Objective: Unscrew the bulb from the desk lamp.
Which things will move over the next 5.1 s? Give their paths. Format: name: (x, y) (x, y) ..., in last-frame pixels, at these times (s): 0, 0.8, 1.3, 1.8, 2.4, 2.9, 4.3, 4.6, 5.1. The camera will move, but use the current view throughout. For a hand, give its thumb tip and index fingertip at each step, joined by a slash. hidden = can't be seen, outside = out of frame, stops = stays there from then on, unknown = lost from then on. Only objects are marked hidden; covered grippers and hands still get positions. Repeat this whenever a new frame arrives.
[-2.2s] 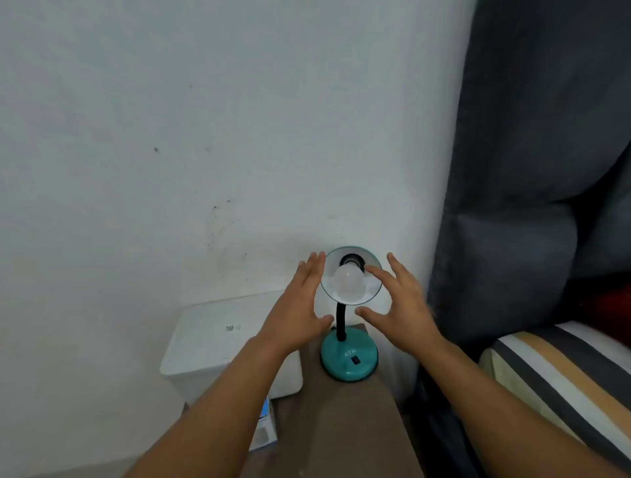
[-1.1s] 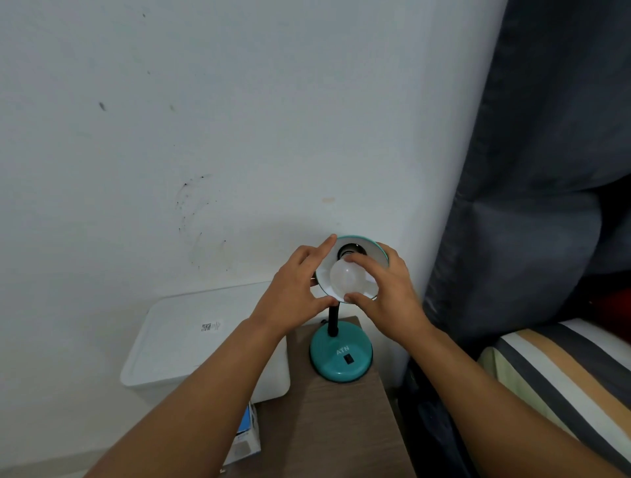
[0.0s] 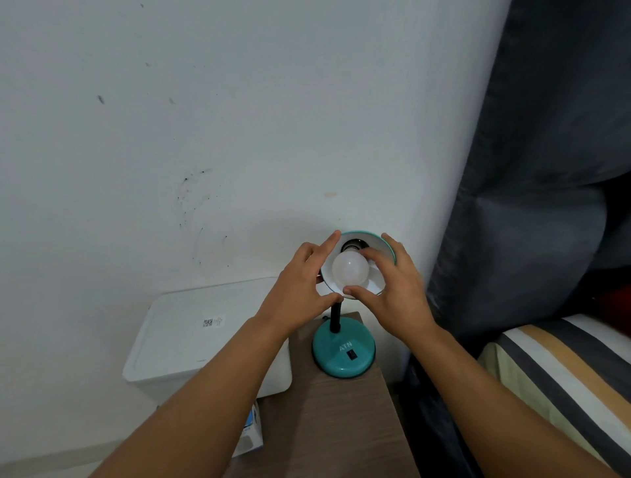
left hand: (347, 292)/(333, 229) (333, 289)/(355, 222) stops
right hand: (344, 286)/(360, 249) (351, 293)/(359, 244) (347, 294)/(360, 246) (350, 293)/(357, 244) (345, 294)/(363, 241) (341, 296)/(360, 246) (343, 299)/(361, 249) (352, 293)/(353, 250) (348, 293)/(355, 252)

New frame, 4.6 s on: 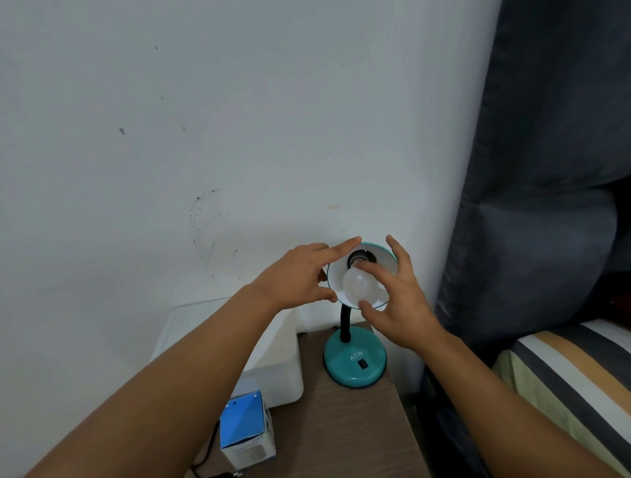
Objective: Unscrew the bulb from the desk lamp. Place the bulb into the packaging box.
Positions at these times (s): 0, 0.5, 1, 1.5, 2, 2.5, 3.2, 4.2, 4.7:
white light bulb: (360, 283) (360, 283) (359, 284) (359, 284) (359, 283) (360, 283) (357, 283) (368, 472) (343, 444)
left hand: (337, 294)/(358, 234) (338, 296)/(357, 235) (338, 296)/(357, 235) (336, 296)/(356, 235) (335, 295)/(356, 234) (337, 295)/(357, 235) (337, 295)/(355, 233) (327, 474)/(305, 412) (328, 476)/(311, 419)
right hand: (357, 302)/(357, 260) (354, 302)/(359, 262) (352, 306)/(365, 254) (357, 302)/(357, 262) (353, 301)/(358, 260) (351, 303)/(361, 262) (355, 302)/(358, 261) outside/(370, 436) (349, 468)/(346, 417)

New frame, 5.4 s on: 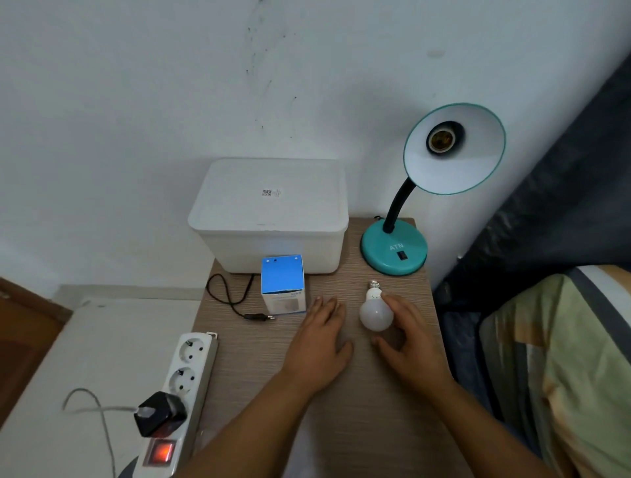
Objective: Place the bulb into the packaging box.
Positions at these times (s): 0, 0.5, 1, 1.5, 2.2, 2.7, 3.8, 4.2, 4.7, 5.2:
white light bulb: (376, 310) (330, 309) stops
left hand: (352, 335)/(342, 296) (290, 338)/(272, 303) (282, 302)/(255, 269) (279, 297)/(268, 271) (284, 305)/(273, 272) (280, 297)/(276, 274) (281, 290)/(254, 246) (287, 291)/(254, 231) stops
right hand: (375, 341)/(382, 295) (347, 316)/(353, 282) (295, 293)/(300, 268) (297, 288)/(300, 270) (290, 287)/(300, 266) (291, 283)/(299, 260) (290, 260)/(299, 245) (284, 280)/(292, 252) (279, 287)/(295, 275) (274, 284)/(287, 263)

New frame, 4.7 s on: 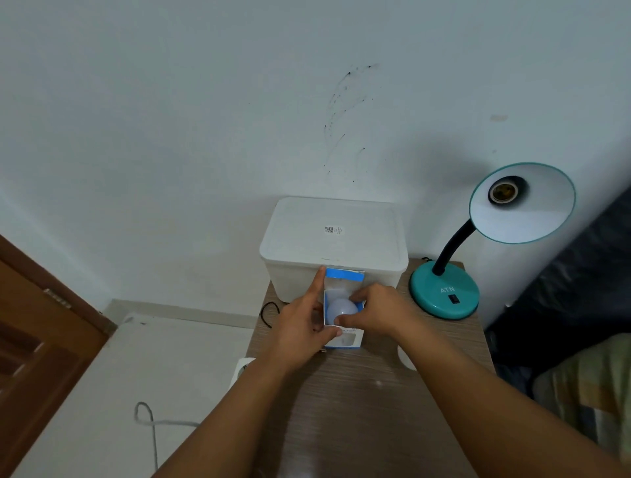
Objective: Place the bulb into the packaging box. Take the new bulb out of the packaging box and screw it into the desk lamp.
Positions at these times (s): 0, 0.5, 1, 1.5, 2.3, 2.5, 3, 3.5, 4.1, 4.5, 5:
white light bulb: (341, 310) (344, 308) (351, 305) (388, 309) (437, 335) (447, 345) (467, 359) (512, 307) (528, 219) (522, 209) (513, 207)
blue and white bulb packaging box: (343, 317) (345, 317) (349, 318) (352, 319) (353, 319) (356, 320) (358, 322) (369, 329) stops
left hand: (343, 324)/(316, 263) (344, 325)/(321, 263) (347, 327)/(325, 264) (347, 326)/(328, 267) (348, 325)/(340, 296) (349, 317)/(340, 295) (351, 319)/(342, 296) (400, 291)/(400, 265) (485, 246)/(491, 156) (491, 239)/(505, 154) (490, 233)/(513, 153)
right hand: (336, 320)/(349, 309) (334, 316)/(344, 296) (347, 314)/(357, 285) (386, 323)/(396, 293) (430, 353)/(447, 317) (438, 365)/(457, 328) (460, 376)/(480, 337) (501, 327)/(522, 287) (512, 241)/(534, 203) (510, 227)/(531, 192) (505, 224)/(517, 187)

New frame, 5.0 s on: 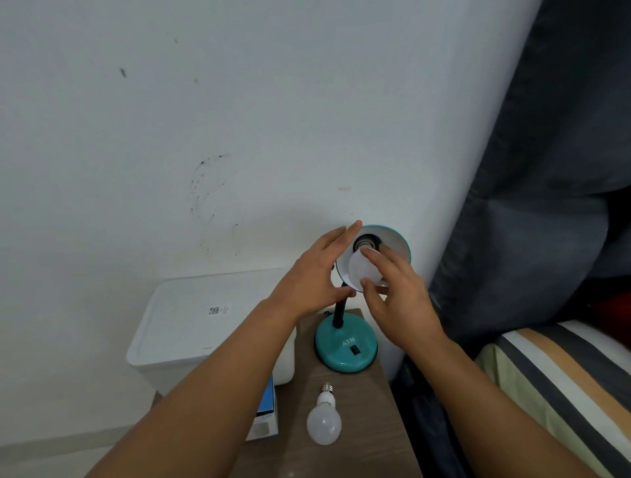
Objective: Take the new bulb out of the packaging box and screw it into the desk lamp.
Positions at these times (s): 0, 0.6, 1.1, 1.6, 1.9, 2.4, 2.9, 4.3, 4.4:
right hand: (365, 281)/(366, 247) (364, 281)/(375, 242) (369, 281)/(380, 246) (374, 283)/(375, 244) (367, 282)/(370, 247) (364, 281)/(369, 245) (357, 286)/(365, 248) (362, 287)/(376, 249) (358, 288)/(376, 248)

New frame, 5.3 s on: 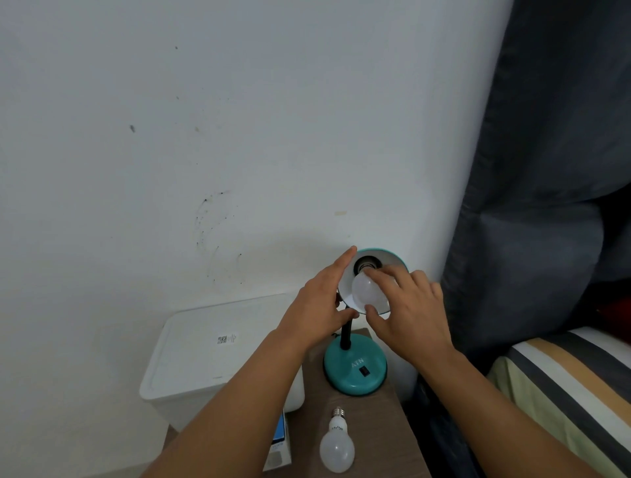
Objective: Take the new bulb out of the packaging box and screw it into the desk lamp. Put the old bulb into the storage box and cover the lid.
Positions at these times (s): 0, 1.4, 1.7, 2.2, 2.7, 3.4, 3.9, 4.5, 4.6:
left hand: (364, 308)/(353, 246) (363, 307)/(351, 247) (364, 308)/(351, 246) (363, 309)/(351, 247) (363, 309)/(353, 247) (313, 332)/(293, 273) (211, 377)/(167, 337) (189, 391)/(150, 354) (187, 385)/(146, 346)
right hand: (365, 307)/(374, 271) (361, 309)/(373, 269) (360, 304)/(381, 270) (367, 310)/(370, 270) (363, 304)/(382, 272) (332, 359)/(333, 321) (265, 389)/(293, 317) (256, 382)/(292, 314) (255, 378)/(290, 310)

